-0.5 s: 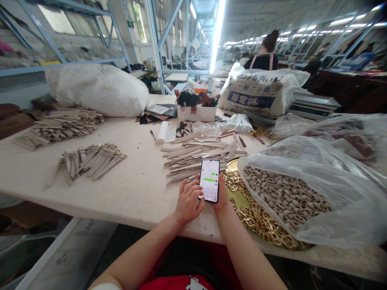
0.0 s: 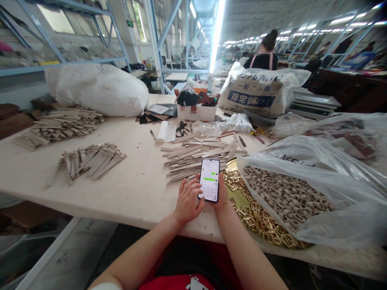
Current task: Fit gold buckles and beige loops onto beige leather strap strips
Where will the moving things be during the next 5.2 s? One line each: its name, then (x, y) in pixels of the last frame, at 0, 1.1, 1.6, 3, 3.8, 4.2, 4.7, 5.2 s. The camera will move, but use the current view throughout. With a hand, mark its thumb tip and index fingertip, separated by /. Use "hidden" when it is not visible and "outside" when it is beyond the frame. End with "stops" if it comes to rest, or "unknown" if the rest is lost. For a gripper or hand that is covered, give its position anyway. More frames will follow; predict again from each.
left hand: (202, 198)/(203, 195) (207, 208)/(212, 206) (204, 202)/(206, 200) (204, 201)/(206, 199) (200, 195)/(202, 193) (198, 195)/(201, 193) (197, 195)/(202, 195) (201, 198)/(206, 198)

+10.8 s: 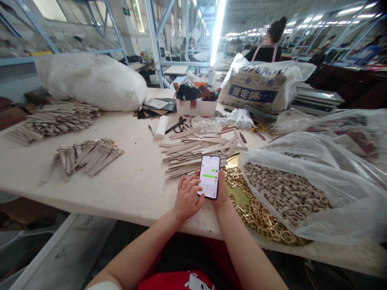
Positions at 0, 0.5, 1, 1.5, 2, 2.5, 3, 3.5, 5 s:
left hand: (201, 194)/(203, 192) (205, 202)/(207, 200) (207, 203)/(208, 200) (207, 204)/(208, 201) (207, 205)/(209, 201) (209, 208)/(213, 200) (208, 205)/(209, 198) (205, 202)/(205, 200) (207, 203)/(208, 198)

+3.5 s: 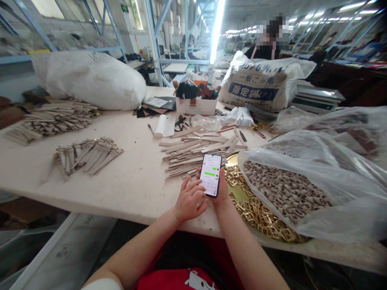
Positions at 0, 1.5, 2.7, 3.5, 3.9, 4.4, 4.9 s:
left hand: (205, 200)/(205, 199) (207, 201)/(208, 197) (199, 190)/(203, 190) (200, 190)/(203, 189) (201, 191)/(203, 191) (201, 191)/(203, 190) (201, 194)/(203, 193)

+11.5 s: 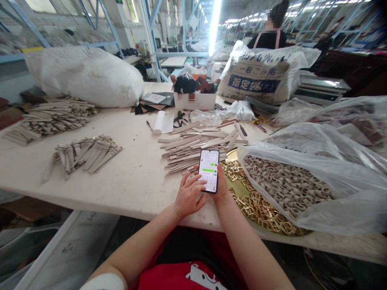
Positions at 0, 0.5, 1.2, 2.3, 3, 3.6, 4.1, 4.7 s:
left hand: (204, 194)/(206, 191) (209, 201)/(213, 193) (203, 193)/(207, 191) (201, 189)/(204, 188) (201, 187)/(203, 184) (202, 190)/(205, 188) (204, 194)/(207, 192) (205, 194)/(207, 192)

